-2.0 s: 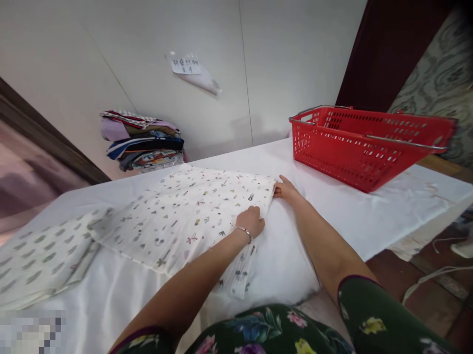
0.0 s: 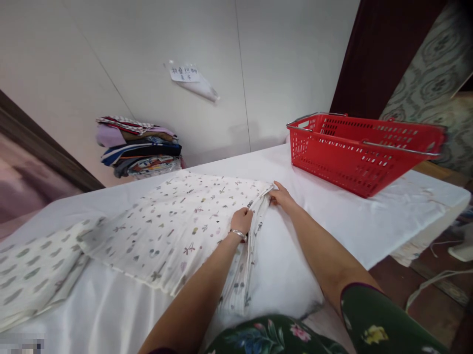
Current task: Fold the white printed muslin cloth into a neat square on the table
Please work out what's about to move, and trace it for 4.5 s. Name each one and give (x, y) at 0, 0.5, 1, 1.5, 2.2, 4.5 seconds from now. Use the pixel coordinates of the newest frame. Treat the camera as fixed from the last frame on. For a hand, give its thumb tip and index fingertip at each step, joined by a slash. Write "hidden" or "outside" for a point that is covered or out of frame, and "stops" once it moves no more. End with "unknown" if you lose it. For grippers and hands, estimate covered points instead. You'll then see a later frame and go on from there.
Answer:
left hand: (250, 212)/(250, 219) (249, 211)/(249, 219) (259, 216)/(258, 218) (265, 226)/(258, 223) (257, 228)/(256, 230) (218, 248)/(223, 244)
right hand: (269, 193)/(274, 182) (272, 194)/(278, 182) (275, 190)/(279, 180) (278, 187)/(275, 188) (273, 184)/(276, 186) (257, 173)/(258, 173)

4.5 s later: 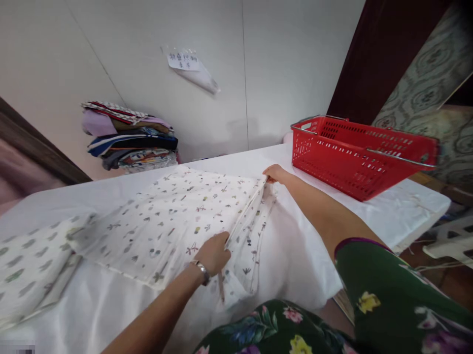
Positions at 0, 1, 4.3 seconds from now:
white printed muslin cloth: (185, 218) (189, 221) (196, 219)
left hand: (222, 248)/(227, 244) (238, 278)/(255, 251) (267, 243)/(265, 247)
right hand: (260, 172)/(261, 173) (272, 184)/(274, 181) (278, 182)/(278, 172)

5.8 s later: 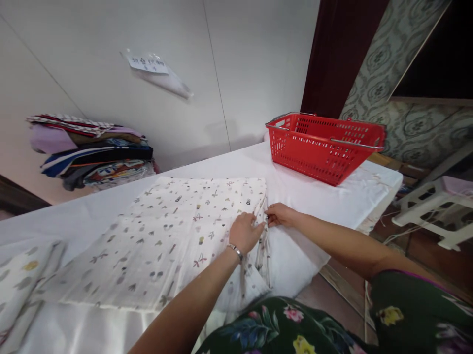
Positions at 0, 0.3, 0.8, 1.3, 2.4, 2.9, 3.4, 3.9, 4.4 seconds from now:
white printed muslin cloth: (181, 233) (180, 233) (183, 232) (186, 232) (189, 239) (190, 236) (189, 236) (190, 237) (197, 244)
left hand: (262, 224)/(257, 221) (254, 217)/(253, 213) (262, 222)/(263, 219) (263, 228)/(262, 214) (255, 277)/(266, 266) (270, 270)/(261, 273) (274, 274)/(271, 278) (278, 314)/(267, 301) (254, 279)/(252, 257)

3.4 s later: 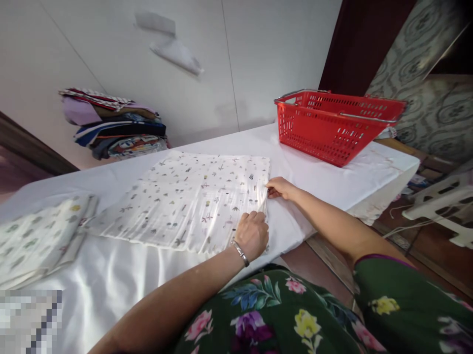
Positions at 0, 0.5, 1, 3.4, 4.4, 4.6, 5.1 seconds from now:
white printed muslin cloth: (194, 196) (197, 195) (208, 202) (199, 204) (194, 205) (203, 205) (234, 200)
left hand: (266, 231)/(263, 235) (265, 258)/(257, 250) (247, 230)/(248, 216) (119, 205)/(114, 204) (256, 250)/(255, 235) (248, 263)/(251, 232) (270, 237)/(265, 232)
right hand: (264, 188)/(265, 187) (262, 187)/(265, 187) (265, 189)/(266, 188) (264, 189)/(265, 188) (265, 159)/(264, 162) (265, 160)/(265, 161) (278, 149)/(280, 147)

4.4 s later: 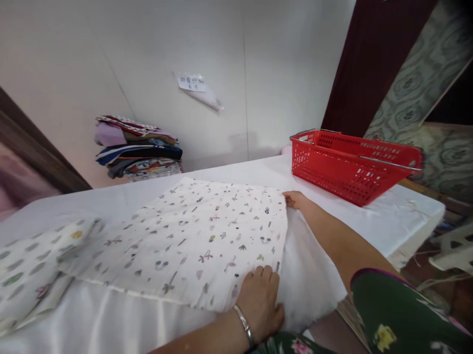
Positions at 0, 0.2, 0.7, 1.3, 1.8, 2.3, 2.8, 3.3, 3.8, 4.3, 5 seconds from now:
white printed muslin cloth: (200, 236) (210, 235) (242, 232) (244, 238) (247, 238) (245, 233) (247, 232) (247, 232) (249, 226) stops
left hand: (280, 313)/(277, 288) (274, 337)/(275, 287) (298, 295)/(290, 286) (203, 229)/(196, 217) (182, 199)/(180, 200) (191, 188)/(186, 189) (199, 190)/(196, 187) (156, 246)/(150, 235) (119, 273)/(108, 284) (97, 272)/(96, 274) (85, 295)/(97, 283)
right hand: (281, 192)/(279, 194) (280, 192)/(279, 193) (293, 182)/(294, 179) (278, 193)/(278, 186) (268, 206)/(267, 199) (267, 208)/(266, 200) (268, 208)/(267, 199) (240, 228)/(237, 216) (240, 265)/(232, 245) (244, 286)/(231, 265) (243, 286)/(231, 266)

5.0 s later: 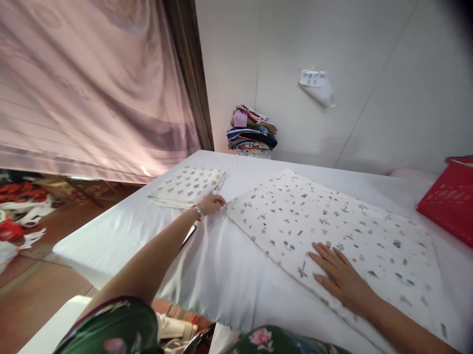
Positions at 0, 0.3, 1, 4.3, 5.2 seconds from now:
white printed muslin cloth: (324, 232) (318, 234) (322, 230) (291, 242) (317, 243)
left hand: (221, 208)/(226, 206) (228, 210)/(228, 207) (234, 194)/(232, 197) (235, 203)/(231, 200) (316, 264)/(318, 246)
right hand: (318, 279)/(308, 254) (318, 277)/(308, 253) (318, 276)/(308, 253) (424, 225)/(424, 229) (423, 273)/(427, 288)

